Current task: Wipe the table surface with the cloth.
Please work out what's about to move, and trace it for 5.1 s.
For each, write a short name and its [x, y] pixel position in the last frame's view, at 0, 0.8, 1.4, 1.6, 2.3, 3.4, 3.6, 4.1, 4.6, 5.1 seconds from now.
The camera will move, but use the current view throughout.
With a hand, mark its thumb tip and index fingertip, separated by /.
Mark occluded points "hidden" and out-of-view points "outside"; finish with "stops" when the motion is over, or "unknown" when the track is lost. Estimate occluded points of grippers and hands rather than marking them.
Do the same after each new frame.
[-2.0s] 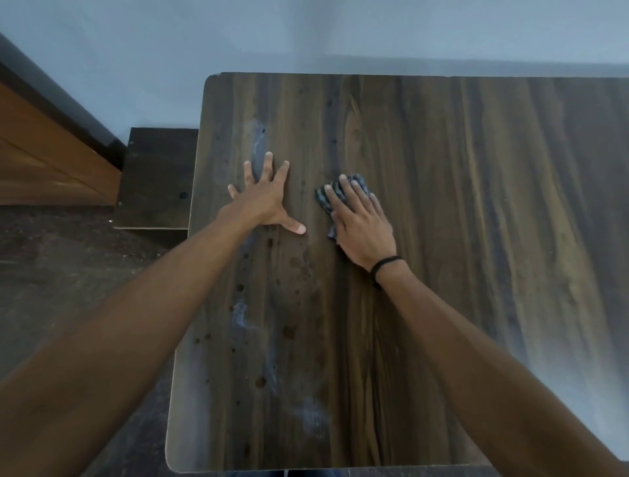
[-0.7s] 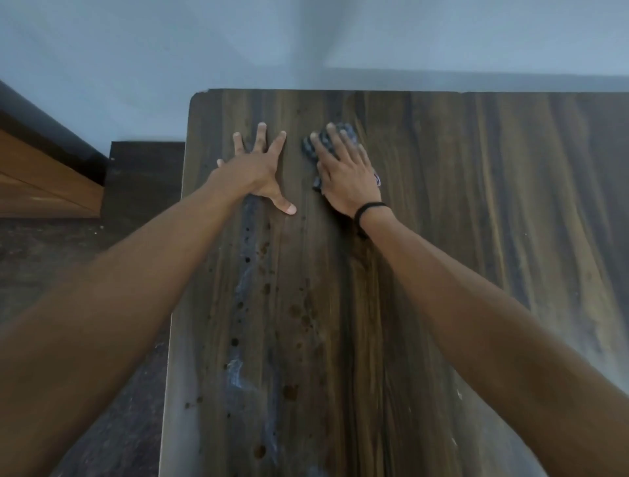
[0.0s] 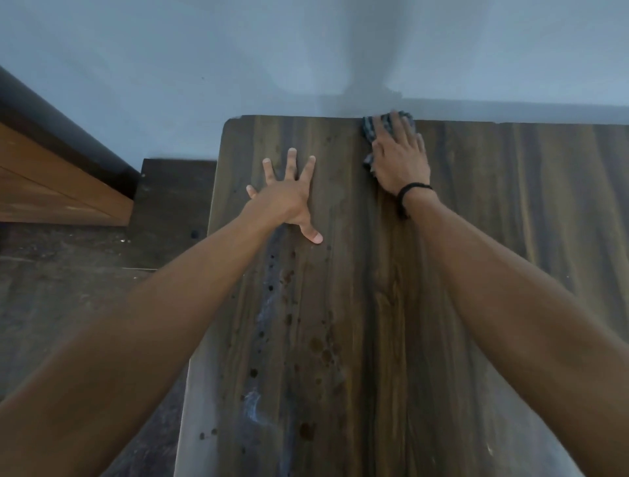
blue checkered cloth: [389, 138] [371, 132] [370, 133] [375, 138] [362, 169] [369, 258] [347, 279] [358, 290] [369, 295] [352, 310]
left hand: [318, 244]/[309, 160] [319, 245]/[310, 159] [319, 244]/[310, 158] [328, 249]/[320, 163] [320, 246]/[310, 159] [292, 287]/[291, 201] [289, 293]/[290, 203] stops
right hand: [377, 144]/[380, 116] [359, 137]/[359, 111] [359, 139]/[360, 113] [366, 144]/[364, 118] [352, 181]/[351, 150] [357, 269]/[362, 236] [329, 290]/[335, 255] [341, 296]/[351, 263] [354, 302]/[365, 269] [339, 317]/[348, 284]

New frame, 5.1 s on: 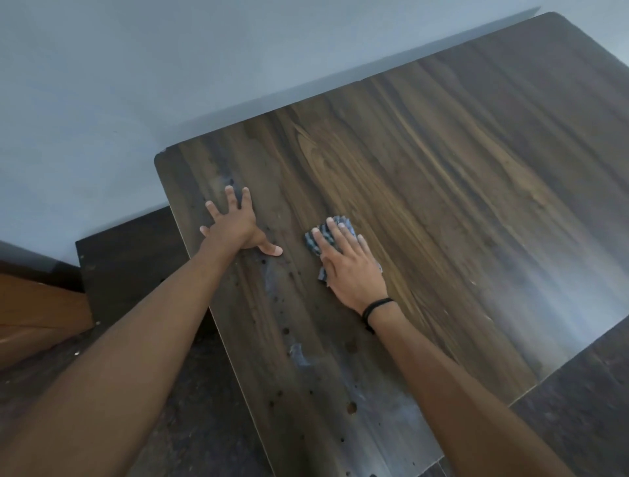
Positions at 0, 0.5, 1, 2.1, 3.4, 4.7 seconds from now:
blue checkered cloth: [333, 243] [346, 275] [356, 282] [367, 341] [398, 391] [342, 332]
left hand: [280, 257]/[243, 191] [282, 257]/[245, 196] [297, 286]/[262, 218] [299, 286]/[264, 216] [297, 294]/[262, 231] [260, 267]/[229, 204]
right hand: [327, 253]/[320, 226] [342, 293]/[334, 263] [340, 295]/[342, 263] [358, 363]/[349, 327] [379, 413]/[380, 371] [344, 347]/[324, 320]

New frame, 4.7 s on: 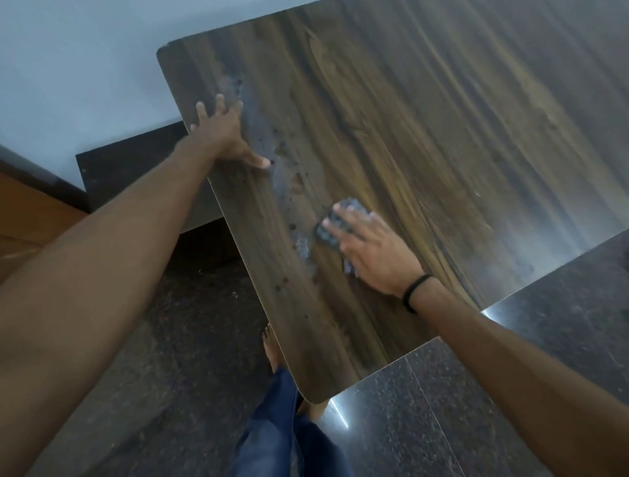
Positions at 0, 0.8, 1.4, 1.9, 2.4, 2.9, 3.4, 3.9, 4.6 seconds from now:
blue checkered cloth: [346, 229] [304, 180] [308, 129] [282, 128] [273, 83] [279, 43] [263, 25] [258, 26] [231, 53]
left hand: [267, 167]/[236, 103] [250, 161]/[219, 94] [238, 148]/[204, 82] [244, 136]/[208, 71] [245, 139]/[211, 71] [244, 135]/[210, 68] [243, 135]/[209, 67] [244, 134]/[209, 67] [248, 148]/[202, 84]
right hand: [347, 243]/[329, 218] [311, 194]/[288, 174] [306, 140]/[293, 118] [287, 145]/[269, 127] [272, 98]/[258, 77] [270, 53]/[260, 32] [252, 32]/[243, 12] [251, 33]/[240, 13] [229, 62]/[215, 40]

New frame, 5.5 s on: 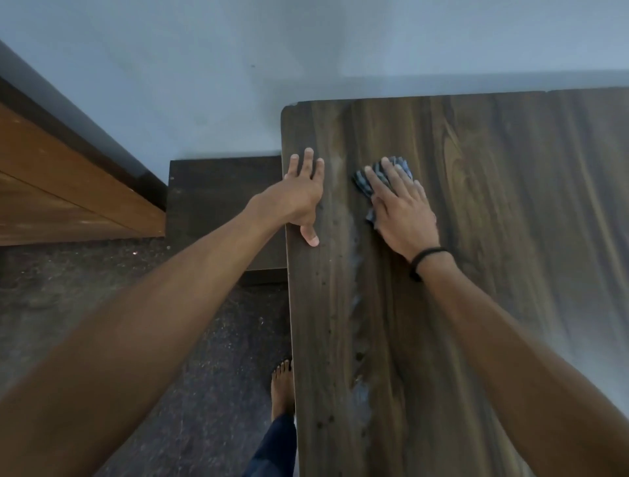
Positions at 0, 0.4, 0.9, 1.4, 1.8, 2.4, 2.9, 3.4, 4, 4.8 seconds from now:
blue checkered cloth: [385, 185] [363, 232] [372, 266] [398, 288] [368, 388] [376, 427] outside [394, 465] outside [355, 464]
left hand: [312, 244]/[315, 158] [314, 248]/[314, 163] [315, 260]/[318, 181] [322, 289]/[325, 203] [323, 289]/[324, 204] [330, 323]/[326, 231] [329, 321]/[322, 233] stops
right hand: [377, 198]/[372, 169] [355, 252]/[345, 221] [363, 289]/[353, 256] [386, 311]/[382, 272] [366, 415]/[341, 384] [375, 453]/[352, 419] outside/[353, 472] outside/[367, 448] outside outside/[326, 453]

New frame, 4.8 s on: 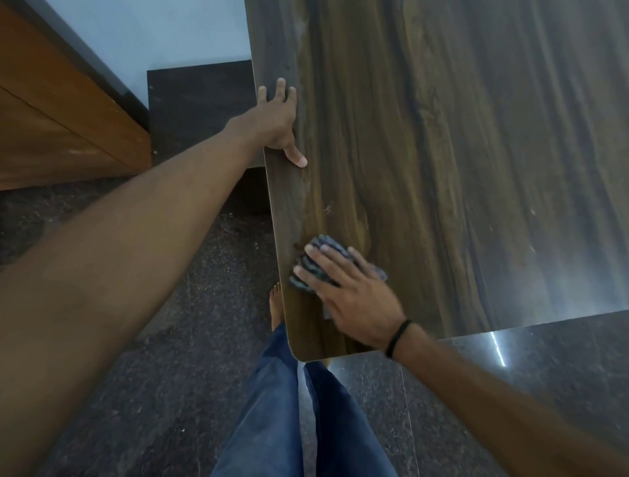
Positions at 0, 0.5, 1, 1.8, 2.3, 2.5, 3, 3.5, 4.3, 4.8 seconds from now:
blue checkered cloth: [327, 269] [320, 293] [304, 245] [303, 154] [308, 162] [321, 137] [330, 142] [305, 136] [297, 115] [300, 108]
left hand: [302, 168]/[288, 91] [302, 168]/[289, 90] [302, 137]/[288, 86] [244, 86]/[244, 69] [308, 108]/[302, 65] [302, 104]/[298, 68] [360, 158]/[347, 120] [324, 155]/[323, 127] [322, 133]/[306, 104] [312, 126]/[308, 85]
right hand: [322, 297]/[303, 263] [329, 321]/[295, 297] [300, 268]/[281, 238] [301, 172]/[284, 146] [309, 182]/[288, 158] [315, 155]/[305, 129] [391, 119]/[390, 95] [390, 122]/[385, 97] [372, 143]/[368, 89] [376, 140]/[369, 88]

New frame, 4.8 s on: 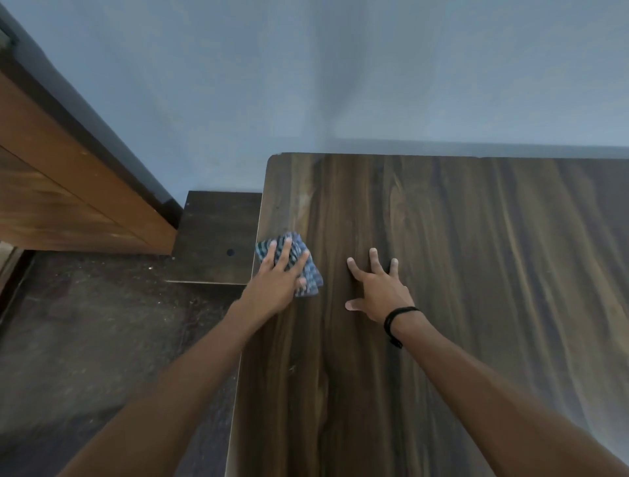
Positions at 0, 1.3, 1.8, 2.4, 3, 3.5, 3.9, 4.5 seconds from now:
blue checkered cloth: [289, 264] [324, 208] [319, 183] [315, 174] [298, 164] [299, 188] [288, 193] [279, 271]
left hand: [296, 280]/[299, 246] [326, 214]/[331, 191] [326, 189]/[330, 169] [324, 183]/[323, 161] [312, 172]/[308, 151] [308, 201]/[309, 175] [301, 205]/[297, 200] [293, 283]/[288, 266]
right hand: [349, 305]/[351, 258] [349, 303]/[348, 259] [349, 303]/[349, 258] [350, 297]/[348, 248] [349, 281]/[341, 222] stops

